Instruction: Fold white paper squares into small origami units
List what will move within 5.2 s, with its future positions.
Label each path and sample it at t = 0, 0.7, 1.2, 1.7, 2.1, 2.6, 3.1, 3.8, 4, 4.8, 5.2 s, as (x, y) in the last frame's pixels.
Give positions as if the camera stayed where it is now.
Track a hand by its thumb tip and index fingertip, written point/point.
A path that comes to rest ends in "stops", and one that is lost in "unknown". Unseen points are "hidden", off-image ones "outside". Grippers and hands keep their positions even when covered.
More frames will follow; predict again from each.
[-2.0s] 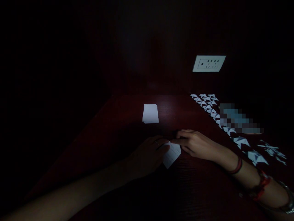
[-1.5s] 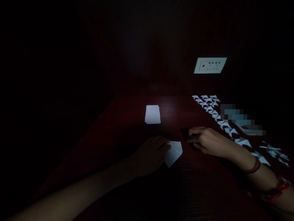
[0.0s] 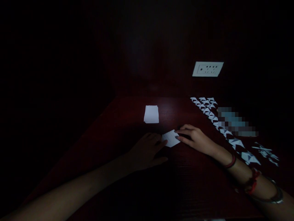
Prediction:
white paper square: (171, 139) (173, 144) (175, 144) (174, 144) (175, 143) (175, 147) (174, 147) (175, 148) (175, 148) (175, 147) (173, 145)
left hand: (166, 159)/(169, 143) (165, 155)/(169, 149) (166, 157)/(173, 151) (165, 157)/(172, 151) (165, 156)/(172, 149) (164, 155)/(170, 149) stops
right hand: (180, 138)/(174, 133) (177, 139)/(175, 135) (176, 139)/(175, 136) (178, 139)/(175, 135) (179, 138)/(176, 134) (184, 146)/(177, 149) (187, 149)/(176, 151) (185, 145)/(173, 147) (184, 145)/(172, 146) (197, 140)/(190, 145) (182, 141)/(176, 137)

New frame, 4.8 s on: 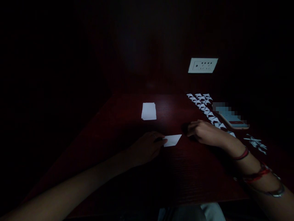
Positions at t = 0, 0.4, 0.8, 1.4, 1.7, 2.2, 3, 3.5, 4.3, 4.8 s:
right hand: (193, 134)/(186, 138) (179, 135)/(173, 132) (175, 135)/(171, 132) (177, 139)/(169, 139) (185, 137)/(179, 139) (176, 137)/(170, 136) (180, 134)/(174, 129) (176, 136)/(176, 133) (175, 135)/(170, 133) (172, 136)/(167, 137)

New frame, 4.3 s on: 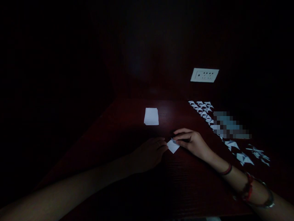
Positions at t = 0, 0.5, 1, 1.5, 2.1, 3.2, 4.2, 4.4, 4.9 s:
right hand: (177, 142)/(172, 139) (175, 142)/(170, 144) (175, 144)/(170, 142) (174, 144)/(170, 145) (174, 145)/(169, 146) unknown

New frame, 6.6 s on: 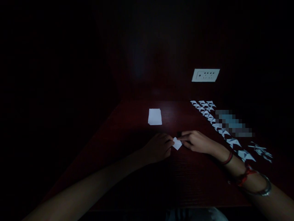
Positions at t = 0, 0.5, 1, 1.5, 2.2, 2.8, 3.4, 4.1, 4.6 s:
white paper square: (177, 143) (176, 143) (175, 142) (175, 142) (175, 140) (174, 139) (174, 138) (176, 135) (174, 138)
left hand: (171, 149)/(175, 144) (170, 149)/(176, 144) (168, 147)/(173, 142) (166, 148)/(173, 142) (166, 149)/(173, 144) (165, 148)/(172, 142) (165, 149)/(171, 142) (168, 147)/(174, 139) (168, 143)/(172, 139)
right hand: (184, 142)/(175, 142) (185, 143)/(176, 141) (183, 143)/(176, 140) (177, 142)/(171, 137) (180, 137)/(175, 134) (182, 141)/(178, 138) (182, 137)/(179, 138) (183, 133)/(183, 134) (180, 140)/(174, 136)

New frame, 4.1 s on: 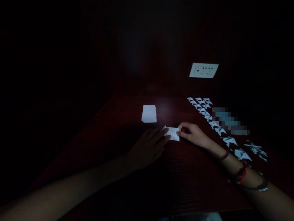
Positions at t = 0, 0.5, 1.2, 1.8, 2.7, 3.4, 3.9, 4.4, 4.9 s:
white paper square: (171, 134) (169, 138) (169, 137) (169, 137) (168, 139) (167, 142) stops
left hand: (162, 148)/(169, 139) (162, 143)/(167, 139) (162, 145)/(161, 144) (157, 145)/(171, 142) (159, 149)/(167, 143) (160, 143)/(164, 141) (158, 145)/(168, 139) stops
right hand: (179, 132)/(179, 134) (175, 139)/(169, 135) (176, 141)/(171, 134) (176, 142)/(171, 135) (176, 133)/(173, 124) (178, 135)/(173, 136) (180, 138)/(168, 136) (175, 137)/(166, 136) (180, 137)/(170, 137)

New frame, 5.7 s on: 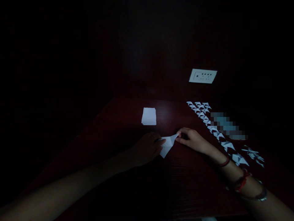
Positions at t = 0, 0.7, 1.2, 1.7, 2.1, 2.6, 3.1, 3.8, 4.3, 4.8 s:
left hand: (162, 147)/(168, 141) (159, 146)/(166, 140) (159, 147)/(167, 141) (158, 147)/(166, 140) (159, 149)/(168, 142) (160, 150)/(169, 143) (154, 151)/(159, 144) (159, 152)/(165, 147) (158, 152)/(167, 148) (161, 149)/(164, 149)
right hand: (177, 139)/(176, 137) (176, 144)/(168, 142) (174, 144)/(168, 140) (180, 149)/(173, 151) (177, 142)/(168, 139) (176, 143)/(168, 140) (177, 142)/(170, 140) (172, 145)/(169, 141) (173, 139)/(171, 139) (173, 144)/(169, 136)

